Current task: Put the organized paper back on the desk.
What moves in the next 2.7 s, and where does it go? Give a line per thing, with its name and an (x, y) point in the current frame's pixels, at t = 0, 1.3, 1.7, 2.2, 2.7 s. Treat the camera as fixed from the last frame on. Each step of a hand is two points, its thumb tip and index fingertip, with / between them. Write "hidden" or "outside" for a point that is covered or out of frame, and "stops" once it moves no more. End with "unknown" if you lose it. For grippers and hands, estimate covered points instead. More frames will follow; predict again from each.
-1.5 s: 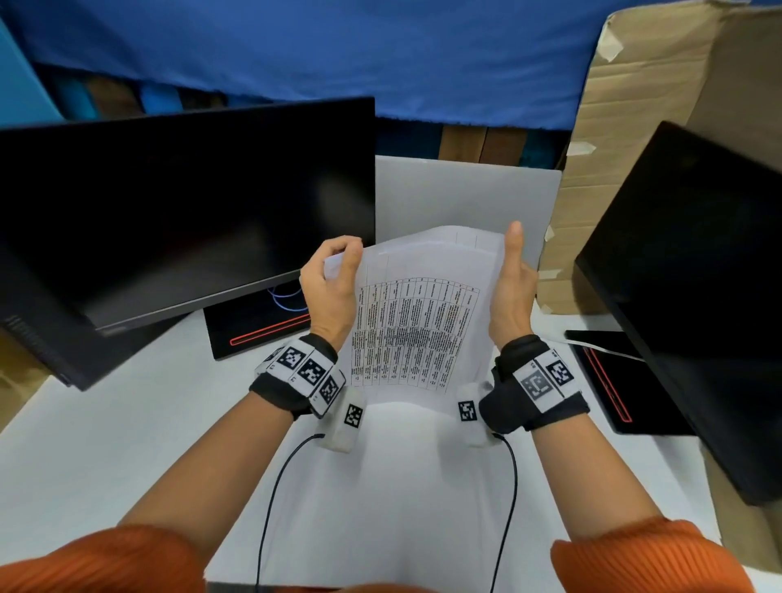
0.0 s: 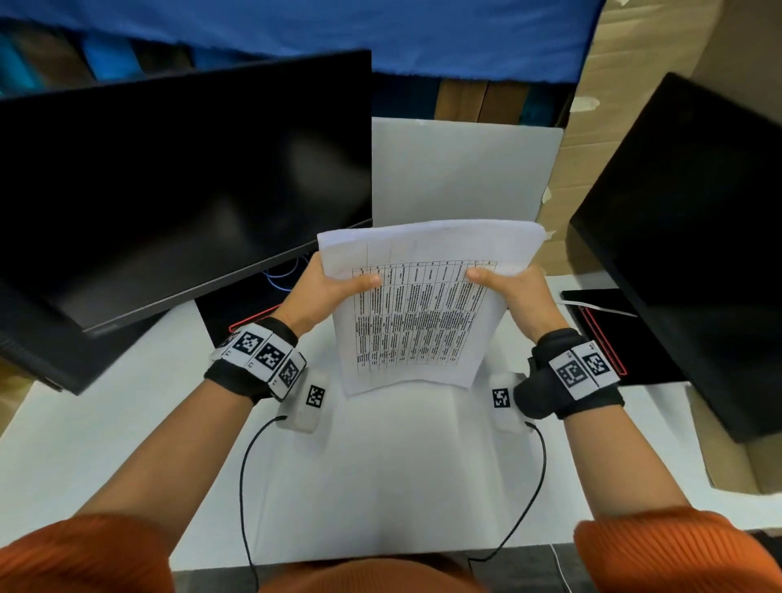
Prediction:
stack of printed paper: (419, 312) (416, 324) (421, 333) (483, 357) (523, 396)
left hand: (387, 281)/(383, 251) (391, 321)/(378, 281) (398, 335)/(387, 302) (437, 344)/(440, 337) (476, 386)/(475, 380)
right hand: (462, 274)/(473, 254) (447, 332)/(456, 310) (454, 344)/(461, 325) (518, 361)/(520, 351) (552, 383)/(579, 382)

